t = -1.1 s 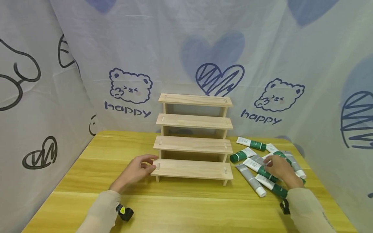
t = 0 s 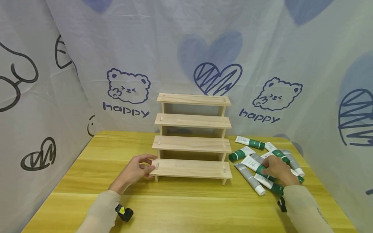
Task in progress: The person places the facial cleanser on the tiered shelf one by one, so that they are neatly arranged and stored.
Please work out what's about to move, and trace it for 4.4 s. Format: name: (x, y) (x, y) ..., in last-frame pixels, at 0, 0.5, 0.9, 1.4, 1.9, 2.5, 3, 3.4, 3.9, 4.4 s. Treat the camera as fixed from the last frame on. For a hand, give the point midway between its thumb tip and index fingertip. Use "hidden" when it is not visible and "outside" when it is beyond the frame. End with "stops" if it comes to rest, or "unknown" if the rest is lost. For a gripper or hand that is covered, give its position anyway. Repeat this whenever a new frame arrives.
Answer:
white and green cleanser tube: (258, 168) (258, 168) (258, 168) (257, 165) (256, 159) (255, 150) (254, 142) (252, 136) (247, 129) (243, 124)
right hand: (258, 165) (257, 167) (256, 169) (257, 166) (255, 161) (253, 154) (250, 145) (248, 140) (244, 133) (240, 127)

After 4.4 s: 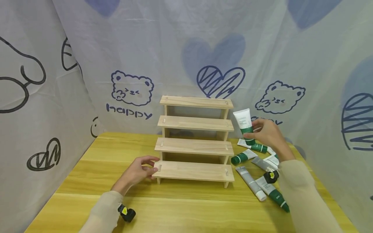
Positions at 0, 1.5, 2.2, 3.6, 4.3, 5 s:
white and green cleanser tube: (246, 127) (232, 110) (226, 104) (211, 90) (201, 87) (190, 86)
right hand: (242, 130) (229, 114) (224, 109) (208, 96) (198, 92) (189, 91)

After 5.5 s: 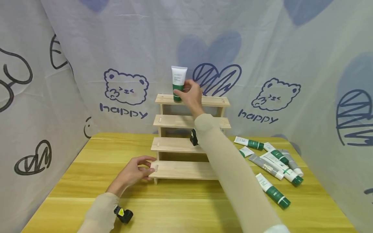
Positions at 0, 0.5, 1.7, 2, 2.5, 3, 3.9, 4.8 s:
right hand: (177, 89) (173, 88) (172, 90) (172, 90) (173, 90) (178, 85) (193, 95) (223, 124)

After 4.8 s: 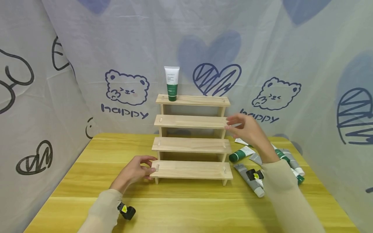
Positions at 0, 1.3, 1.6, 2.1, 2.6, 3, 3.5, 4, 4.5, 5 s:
right hand: (223, 124) (240, 154) (240, 158) (241, 160) (242, 161) (243, 167) (243, 171) (241, 177) stops

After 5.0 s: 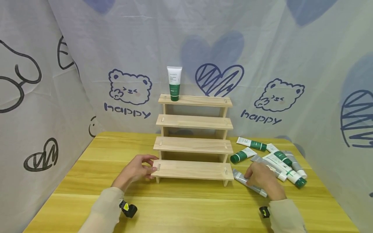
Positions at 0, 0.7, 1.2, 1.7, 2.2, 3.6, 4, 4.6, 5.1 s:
gray cleanser tube with white cap: (249, 183) (250, 182) (251, 180) (250, 176) (249, 172) (249, 158) (247, 152) (243, 140) (241, 135)
right hand: (242, 178) (243, 179) (244, 175) (244, 171) (245, 168) (245, 156) (242, 148) (238, 137) (237, 133)

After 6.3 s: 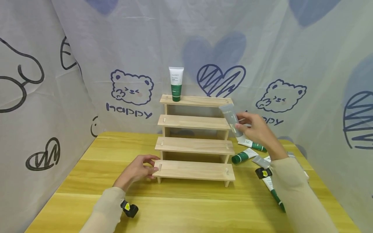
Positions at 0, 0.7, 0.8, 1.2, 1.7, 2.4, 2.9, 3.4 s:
gray cleanser tube with white cap: (233, 122) (229, 115) (228, 114) (227, 110) (225, 106) (223, 100) (220, 95) (218, 90)
right hand: (231, 121) (227, 114) (227, 113) (226, 108) (224, 105) (222, 100) (220, 95) (218, 90)

